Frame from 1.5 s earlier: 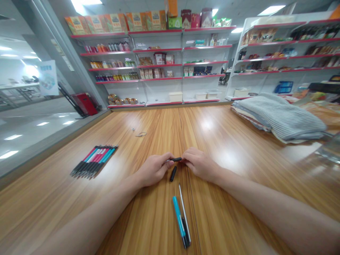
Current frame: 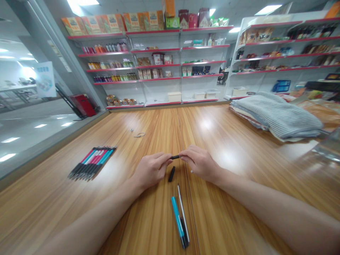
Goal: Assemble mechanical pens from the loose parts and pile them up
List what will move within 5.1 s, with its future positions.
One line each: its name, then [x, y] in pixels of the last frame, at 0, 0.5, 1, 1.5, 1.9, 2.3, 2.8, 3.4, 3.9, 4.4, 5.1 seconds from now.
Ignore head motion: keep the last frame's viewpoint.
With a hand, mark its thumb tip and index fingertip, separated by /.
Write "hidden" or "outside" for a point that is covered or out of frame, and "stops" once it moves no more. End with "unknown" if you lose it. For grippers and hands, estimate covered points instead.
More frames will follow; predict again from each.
white pen with black grip: [173, 158] [175, 160] [176, 161] [175, 162] [170, 157] [174, 154] [173, 151] [156, 155] [134, 149] [79, 154] hidden
silver cone pen tip: [181, 156] hidden hidden hidden hidden hidden hidden [162, 172] [126, 165] hidden hidden
left hand: [170, 162]/[173, 159] [171, 162]/[173, 160] [172, 162]/[175, 161] [174, 164]/[174, 164] [161, 150]/[164, 160] [163, 156]/[163, 158] [168, 154]/[169, 151] [153, 144]/[152, 136] [140, 141]/[138, 144] [85, 153]/[76, 158] [93, 151]/[87, 152]
right hand: [183, 157]/[179, 156] [184, 161]/[185, 164] [184, 161]/[186, 166] [181, 162]/[186, 165] [188, 155]/[195, 162] [193, 149]/[202, 160] [192, 148]/[202, 160] [185, 184]/[206, 186] outside/[231, 254] outside/[244, 254] outside

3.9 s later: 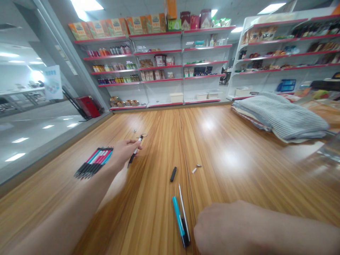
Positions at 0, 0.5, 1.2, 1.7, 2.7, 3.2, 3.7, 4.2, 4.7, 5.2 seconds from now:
white pen with black grip: [136, 149] [84, 154] hidden hidden [83, 163] stops
turquoise pen barrel: [179, 220] [179, 220] [179, 220] [179, 220] [179, 220] [179, 220] [180, 221] [181, 212] [176, 197] [173, 196]
white ink refill: [184, 211] [184, 211] [184, 211] [184, 211] [184, 211] [184, 211] [185, 212] [184, 204] [184, 187] [179, 194]
left hand: [142, 142]/[140, 145] [90, 153]/[81, 158] [97, 151]/[91, 153] [99, 143]/[97, 140] [176, 177]/[174, 172] [172, 172]/[178, 172] [170, 204]/[180, 202] [173, 192]/[178, 192] [182, 197]/[173, 202] [179, 188]/[171, 197]
right hand: outside/[232, 254] outside outside outside/[231, 243] [186, 187]/[199, 193] [189, 172]/[195, 177] [192, 192]/[191, 195] [189, 184]/[187, 186] [197, 159]/[194, 161] [196, 162]/[191, 162]

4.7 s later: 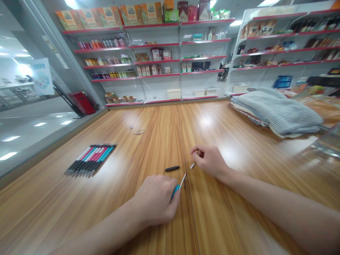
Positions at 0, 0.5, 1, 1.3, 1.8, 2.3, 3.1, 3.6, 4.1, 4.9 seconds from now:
turquoise pen barrel: [175, 192] [172, 191] [163, 174] [165, 174] [164, 170] [166, 174] [166, 174] [165, 174] [166, 166] [169, 171]
black pen grip section: [172, 169] [172, 169] [172, 169] [176, 169] [176, 167] [180, 173] [185, 154] [184, 158] [179, 162] [179, 162]
white ink refill: [182, 182] [178, 189] stops
small white plastic plunger: [192, 166] [192, 166] [192, 166] [192, 166] [192, 166] [192, 166] [192, 166] [192, 166] [190, 166] [185, 165]
left hand: [181, 192]/[172, 197] [177, 183]/[170, 192] [171, 171]/[174, 169] [173, 174]/[172, 174] [169, 170]/[170, 170] [173, 175]/[175, 173] [170, 173]/[180, 170] [170, 171]/[179, 168] [170, 168]/[176, 163] [174, 173]/[178, 170]
right hand: [195, 154]/[193, 156] [194, 158]/[190, 158] [194, 159]/[193, 159] [187, 171]/[183, 171] [184, 167]/[181, 163] [185, 176]/[180, 172] [188, 157]/[187, 155] [188, 159]/[188, 159] [195, 166]/[191, 166] [188, 165]/[188, 167]

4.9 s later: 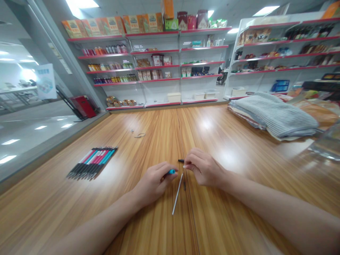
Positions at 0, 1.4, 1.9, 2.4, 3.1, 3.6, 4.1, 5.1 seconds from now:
turquoise pen barrel: [169, 174] [176, 175] [175, 173] [173, 171] hidden hidden hidden hidden
white ink refill: [178, 193] [178, 193] [179, 200] [178, 169] [178, 169] [183, 153] [179, 148] [181, 168]
small metal spring: [185, 186] [185, 186] [185, 186] [185, 186] [185, 186] hidden hidden [185, 177]
left hand: [174, 175]/[178, 173] [178, 178]/[181, 178] [169, 164]/[168, 172] [175, 174]/[180, 171] [175, 174]/[177, 175] [170, 164]/[168, 173] [167, 161]/[168, 170] [175, 175]/[174, 179]
right hand: [188, 168]/[188, 170] [184, 179]/[175, 171] [175, 212]/[179, 205] [185, 168]/[181, 171] [185, 171]/[180, 172] unknown

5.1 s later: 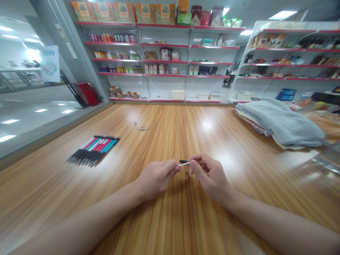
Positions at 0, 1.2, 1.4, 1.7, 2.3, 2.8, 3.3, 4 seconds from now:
white ink refill: [184, 164] [181, 168] [181, 167] [181, 166] [181, 173] [176, 161] [177, 161] [178, 164]
small metal spring: [188, 174] [187, 169] [187, 168] [187, 166] [183, 163] [180, 160] [180, 161] [180, 163]
left hand: [177, 171]/[176, 175] [174, 170]/[171, 174] [175, 171]/[171, 174] [174, 170]/[171, 174] [176, 174]/[173, 178] [173, 164]/[168, 170] stops
right hand: [191, 165]/[188, 163] [191, 166]/[192, 169] [192, 167]/[192, 169] [192, 166]/[192, 169] [186, 173]/[186, 175] [188, 166]/[186, 166] [194, 160]/[192, 161] [193, 162]/[191, 164]

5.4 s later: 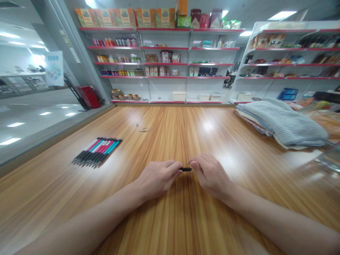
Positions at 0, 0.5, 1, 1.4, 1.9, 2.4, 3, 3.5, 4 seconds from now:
turquoise pen barrel: hidden [173, 167] [177, 167] [179, 167] [179, 169] [179, 172] [176, 171] [180, 170] [180, 169]
right hand: [194, 162]/[193, 166] [202, 165]/[198, 164] [192, 168]/[188, 166] [194, 168]/[189, 168] [192, 170]/[187, 168] [193, 174]/[184, 168] [195, 168]/[189, 165] [197, 164]/[193, 161] [197, 166]/[192, 162]

